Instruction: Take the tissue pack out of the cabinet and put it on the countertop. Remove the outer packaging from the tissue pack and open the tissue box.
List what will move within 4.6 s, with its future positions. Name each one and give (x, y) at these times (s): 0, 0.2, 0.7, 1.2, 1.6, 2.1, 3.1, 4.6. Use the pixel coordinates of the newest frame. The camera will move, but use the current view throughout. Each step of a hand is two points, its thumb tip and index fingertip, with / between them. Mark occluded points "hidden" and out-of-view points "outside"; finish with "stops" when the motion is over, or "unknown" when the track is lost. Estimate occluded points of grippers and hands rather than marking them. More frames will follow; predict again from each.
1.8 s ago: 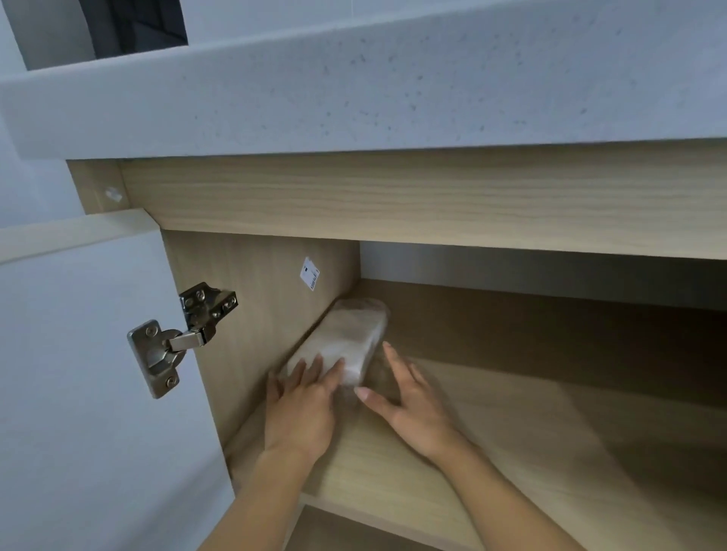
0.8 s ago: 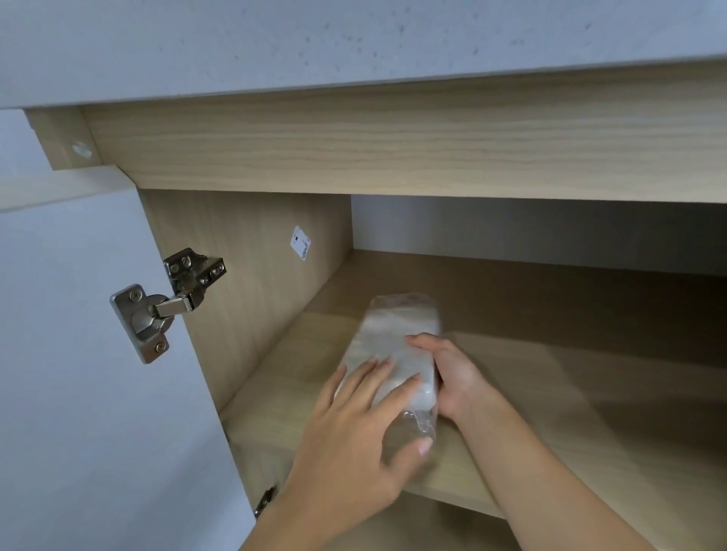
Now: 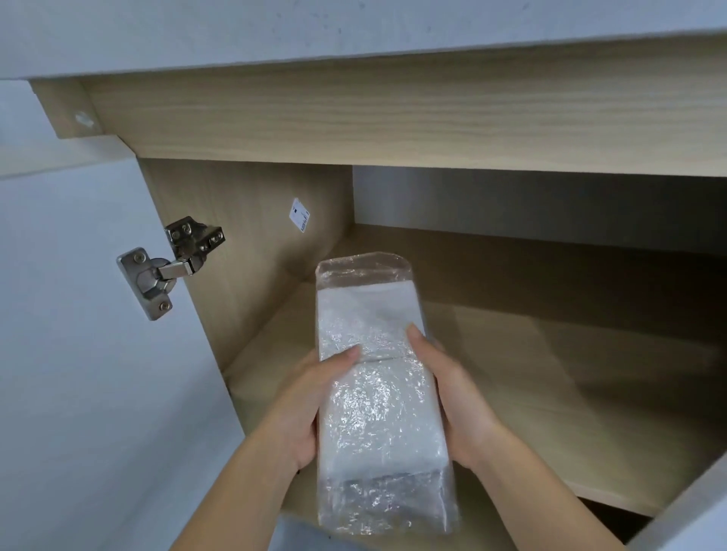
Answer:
clear plastic bag: (378, 389) (369, 400) (316, 417) hidden hidden hidden outside outside
stack of white tissues: (369, 323) (360, 332) (305, 324) hidden hidden hidden outside outside
stack of white tissues: (381, 418) (373, 437) (325, 503) hidden hidden hidden outside outside
left hand: (371, 352)/(372, 349) (355, 352)/(360, 347) (276, 341)/(292, 345) unknown
right hand: (399, 333)/(385, 329) (394, 335)/(391, 353) (355, 305)/(363, 369) unknown

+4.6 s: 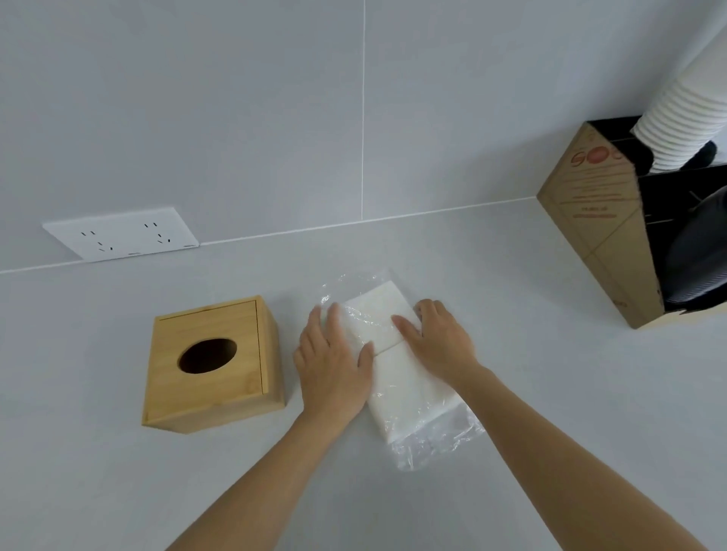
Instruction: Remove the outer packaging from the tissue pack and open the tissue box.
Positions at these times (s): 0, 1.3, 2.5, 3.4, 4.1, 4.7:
clear plastic bag: (395, 366) (409, 353) (433, 349) (443, 394) (444, 400) (447, 422)
stack of white tissues: (377, 318) (389, 313) (447, 293) (398, 356) (396, 352) (393, 365)
stack of white tissues: (411, 392) (439, 372) (475, 358) (466, 334) (464, 343) (465, 355)
left hand: (364, 339)/(333, 302) (352, 330)/(345, 282) (401, 376)/(397, 360) (411, 395)/(409, 323) (394, 407)/(387, 316) (385, 410)/(384, 345)
right hand: (397, 314)/(415, 317) (382, 385)/(378, 315) (450, 319)/(487, 290) (449, 383)/(404, 326) (474, 395)/(455, 310) (492, 394)/(463, 339)

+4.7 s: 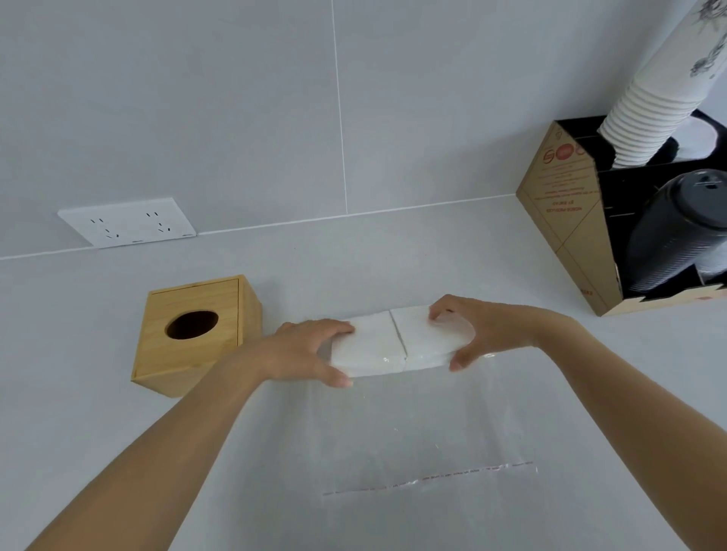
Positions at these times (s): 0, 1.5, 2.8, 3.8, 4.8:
clear plastic bag: (415, 398) (395, 378) (404, 372) stops
stack of white tissues: (366, 344) (359, 294) stops
stack of white tissues: (432, 335) (419, 291) stops
wooden tissue box with hinged lid: (197, 334) (197, 334) (197, 334) (198, 337) (181, 336)
left hand: (350, 379)/(356, 323) (343, 271)/(320, 243) (136, 345)/(129, 281) (185, 375)/(190, 331) (103, 350)/(110, 293)
right hand: (450, 368)/(429, 319) (416, 251)/(430, 225) (194, 350)/(213, 260) (201, 378)/(217, 329) (225, 347)/(213, 267)

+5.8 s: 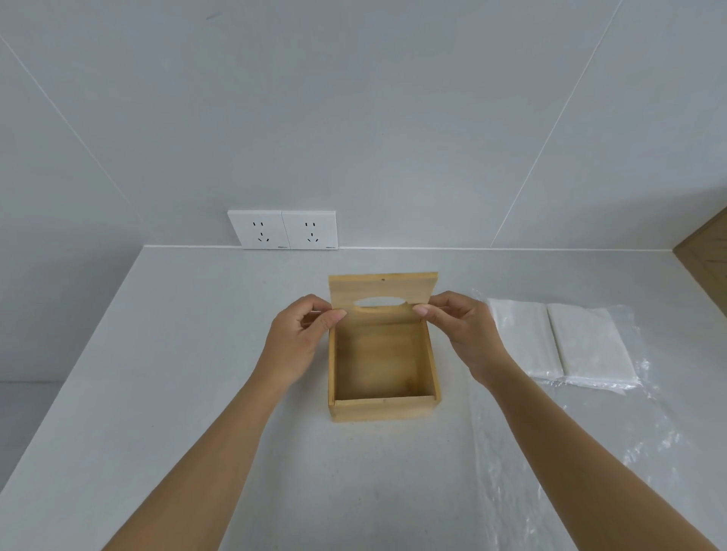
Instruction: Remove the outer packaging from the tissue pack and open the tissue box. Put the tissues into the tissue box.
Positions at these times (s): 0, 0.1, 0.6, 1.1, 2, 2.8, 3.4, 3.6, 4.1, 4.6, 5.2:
clear plastic bag: (574, 426) (574, 426) (574, 426) (574, 426) (574, 426) (589, 432) (609, 430) (641, 441) (656, 464) (654, 454) (658, 454)
stack of white tissues: (525, 337) (525, 337) (525, 337) (525, 337) (525, 337) (525, 337) (525, 337) (525, 337) (525, 337) (540, 371) (562, 376)
left hand: (341, 310)/(336, 321) (341, 305)/(336, 320) (342, 302)/(339, 318) (333, 311)/(324, 317) (615, 536)/(617, 447) (621, 439)/(606, 452) (674, 443)/(642, 457) (710, 454)/(684, 491) (636, 373)/(633, 384) (526, 339)/(506, 318) (521, 340)/(508, 332)
right hand: (413, 306)/(416, 309) (412, 300)/(415, 310) (412, 300)/(416, 311) (446, 358)/(458, 276) (677, 467)/(687, 380) (658, 524)/(645, 500) (615, 540)/(607, 524) (615, 485)/(592, 441) (588, 449)/(605, 405) (600, 412)/(584, 403) (578, 378)/(563, 391)

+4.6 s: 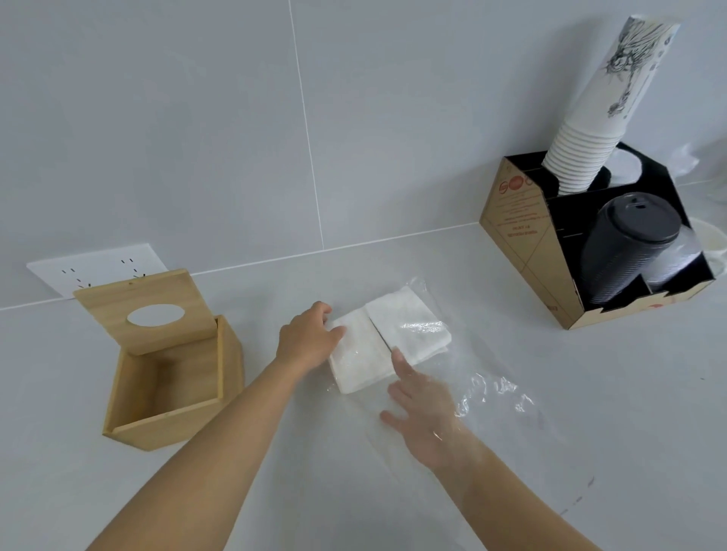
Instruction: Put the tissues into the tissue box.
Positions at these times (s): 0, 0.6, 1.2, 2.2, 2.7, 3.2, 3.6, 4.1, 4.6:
clear plastic bag: (454, 398) (455, 399) (455, 399) (475, 416) (457, 406) (433, 415) (426, 413) (467, 394) (467, 394)
stack of white tissues: (360, 350) (356, 349) (357, 346) (378, 370) (420, 431) (541, 512) (670, 535) (452, 423) (250, 423)
left hand: (341, 324)/(329, 310) (337, 326)/(331, 322) (333, 325)/(335, 325) (335, 330)/(339, 326) (424, 349)/(438, 334) (465, 400)/(466, 365) (478, 385)/(468, 360) (399, 347)/(399, 354) (231, 379)/(241, 336)
right hand: (381, 373)/(382, 369) (364, 347)/(365, 362) (355, 344)/(364, 349) (372, 375)/(371, 355) (425, 438)/(421, 419) (549, 520)/(550, 493) (667, 538)/(674, 506) (460, 430)/(454, 396) (259, 417)/(243, 388)

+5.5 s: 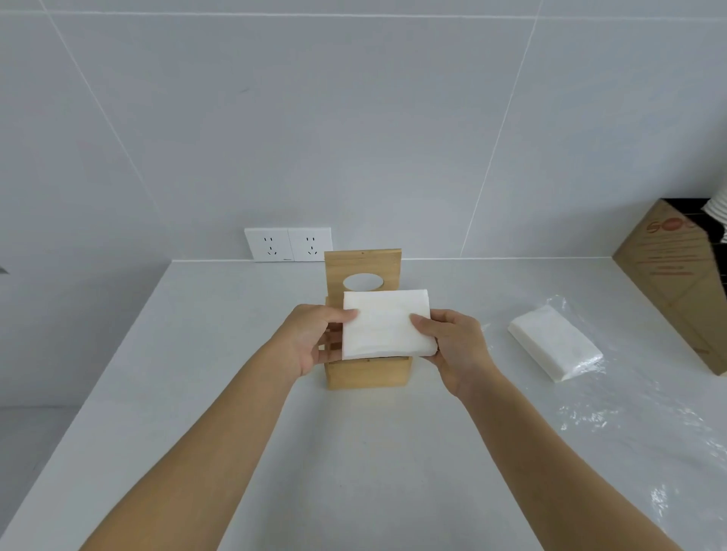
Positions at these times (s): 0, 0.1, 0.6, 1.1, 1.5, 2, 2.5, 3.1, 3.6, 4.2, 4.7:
stack of white tissues: (387, 324) (383, 324) (368, 323) (367, 329) (366, 332) (369, 336) (370, 337) (370, 342) (376, 349) stops
left hand: (358, 318)/(357, 316) (357, 324)/(354, 319) (336, 312)/(337, 314) (338, 316)/(332, 312) (340, 314)/(333, 301) (344, 332)/(339, 306) (352, 344)/(351, 347) (346, 340)/(347, 340) (347, 342)/(356, 335) (361, 315)/(361, 301) (424, 358)/(410, 306)
right hand: (411, 319)/(411, 316) (406, 320)/(407, 317) (392, 317)/(395, 318) (388, 319)/(402, 308) (388, 319)/(402, 308) (387, 327)/(399, 316) (391, 335)/(393, 327) (396, 335)/(387, 332) (394, 342)/(384, 338) (379, 325)/(379, 285) (430, 366)/(445, 307)

